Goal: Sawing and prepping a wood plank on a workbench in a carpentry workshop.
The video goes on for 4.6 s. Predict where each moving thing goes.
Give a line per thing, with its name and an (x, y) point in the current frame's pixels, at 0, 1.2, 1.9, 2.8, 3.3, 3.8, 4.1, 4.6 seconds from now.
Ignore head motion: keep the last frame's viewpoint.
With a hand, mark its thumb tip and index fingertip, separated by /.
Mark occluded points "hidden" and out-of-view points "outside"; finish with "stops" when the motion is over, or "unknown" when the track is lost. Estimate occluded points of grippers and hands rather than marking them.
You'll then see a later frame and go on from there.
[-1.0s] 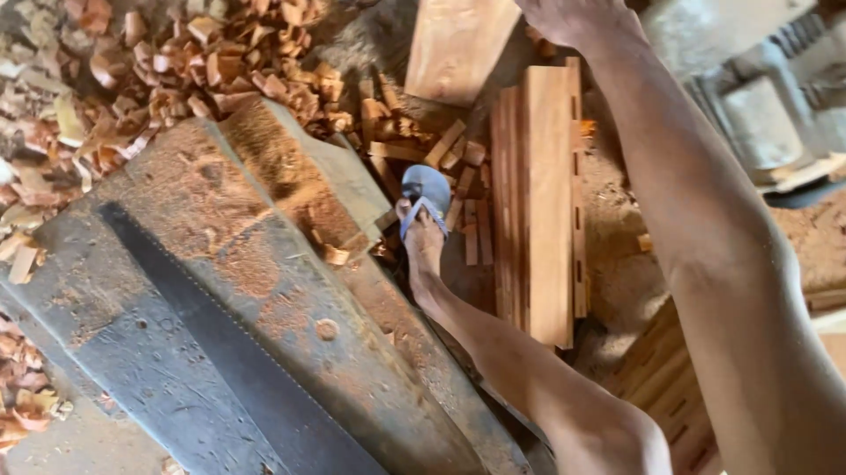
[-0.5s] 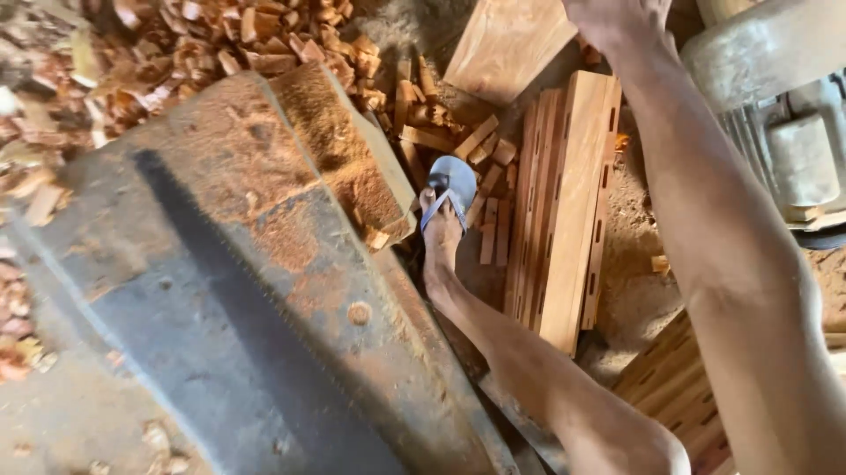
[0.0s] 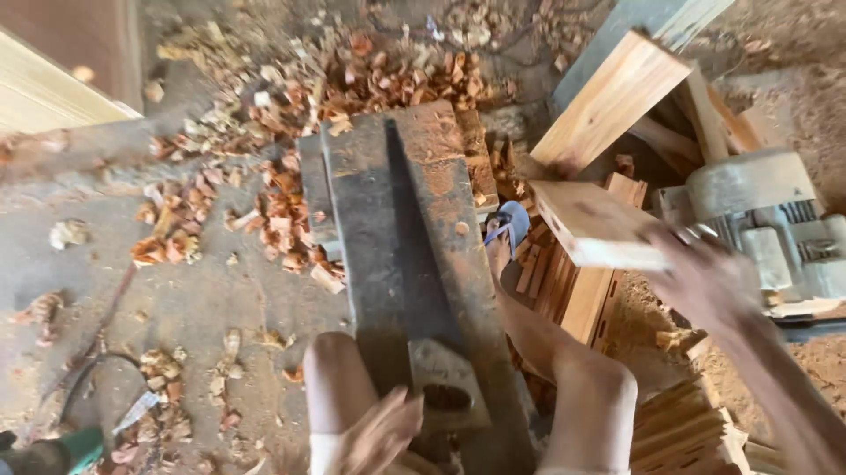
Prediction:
hand saw: (423, 290) (509, 352) (605, 275) (552, 278) (549, 282) (548, 284) (562, 304) (595, 289)
wide wooden plank with reddish mark: (601, 224) (253, 300) (387, 209) (388, 203) (388, 203) (388, 203) (392, 203) (383, 178)
right hand: (654, 261)/(646, 234) (507, 404)/(511, 377) (585, 370)/(577, 394) (546, 369)/(537, 387) (540, 376)/(535, 396) (540, 370)/(537, 391) (542, 393)/(538, 383) (580, 399)/(602, 397)

